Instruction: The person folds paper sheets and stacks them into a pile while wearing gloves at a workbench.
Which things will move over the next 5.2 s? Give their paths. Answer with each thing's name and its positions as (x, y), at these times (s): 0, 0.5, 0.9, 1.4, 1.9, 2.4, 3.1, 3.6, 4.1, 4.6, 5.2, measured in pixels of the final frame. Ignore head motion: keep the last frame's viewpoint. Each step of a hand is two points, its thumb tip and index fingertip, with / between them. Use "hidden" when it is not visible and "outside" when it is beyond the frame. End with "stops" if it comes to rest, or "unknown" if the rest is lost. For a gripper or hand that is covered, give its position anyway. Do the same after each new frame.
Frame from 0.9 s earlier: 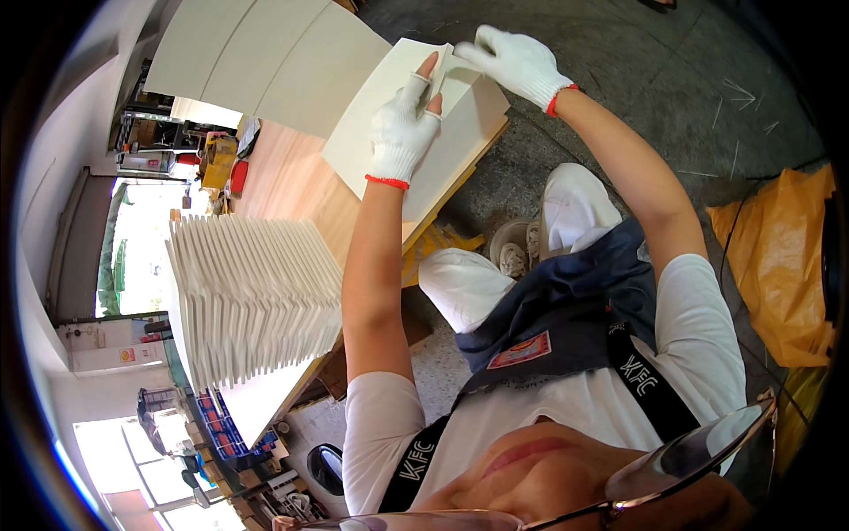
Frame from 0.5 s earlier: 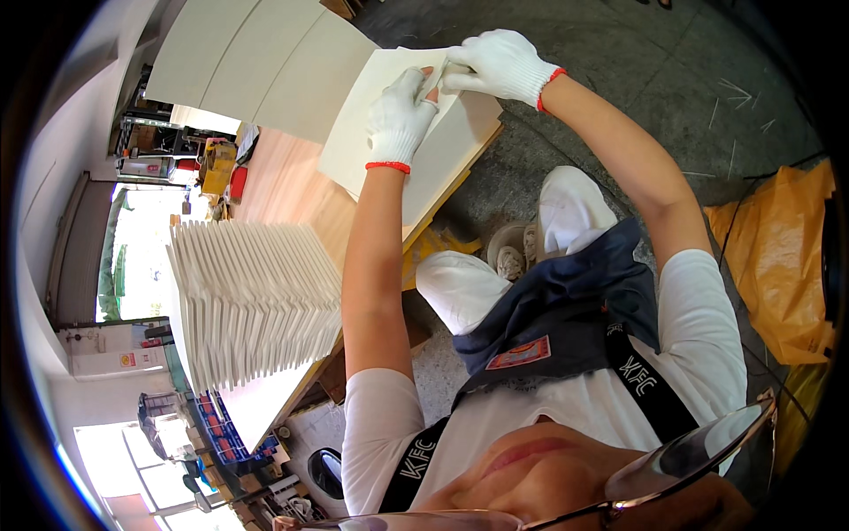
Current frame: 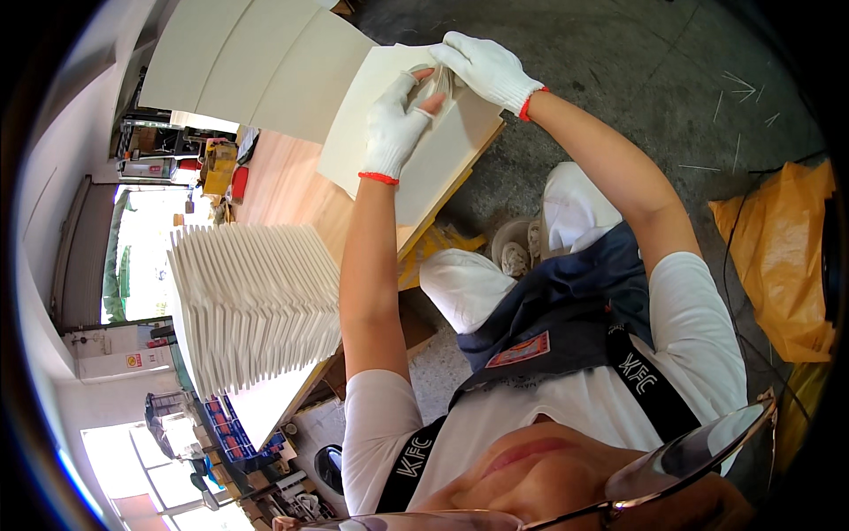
bundle of cream paper sheets: (369, 119) (367, 119) (369, 118) (370, 116) (370, 116) (370, 116) (368, 121) (421, 138) (205, 267) (159, 311) (163, 315)
left hand: (440, 98)/(429, 75) (423, 88)/(422, 67) (441, 100)/(431, 79) (439, 97)/(436, 75) (432, 95)/(437, 78) (446, 106)/(435, 84) (439, 100)/(418, 62) (386, 220)/(417, 196) (211, 337)/(207, 311) (168, 330)/(166, 321) (167, 329)/(175, 317)
right hand: (438, 53)/(446, 56) (441, 56)/(448, 57) (443, 54)/(452, 58) (443, 53)/(451, 54) (451, 69)/(461, 57) (449, 57)/(464, 65) (433, 57)/(435, 88) (502, 79)/(496, 85) (550, 109)/(525, 130) stops

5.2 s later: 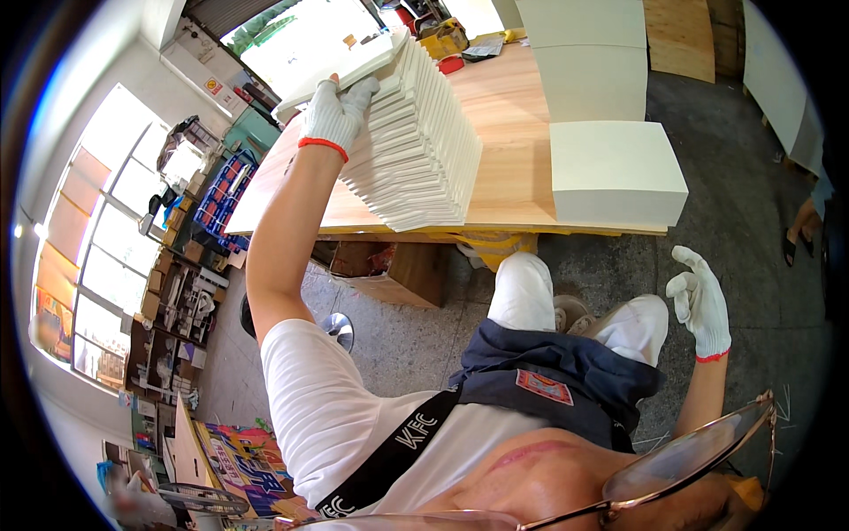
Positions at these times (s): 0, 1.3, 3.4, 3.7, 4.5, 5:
left hand: (332, 75)/(343, 78) (642, 166)/(647, 161) (646, 187)/(651, 170) (648, 189)/(653, 167) (649, 171)/(655, 167) (647, 184)/(656, 165)
right hand: (699, 257)/(676, 253) (670, 178)/(685, 196) (673, 163)/(677, 161) (675, 169)/(675, 159) (677, 160)/(675, 169) (678, 162)/(677, 166)

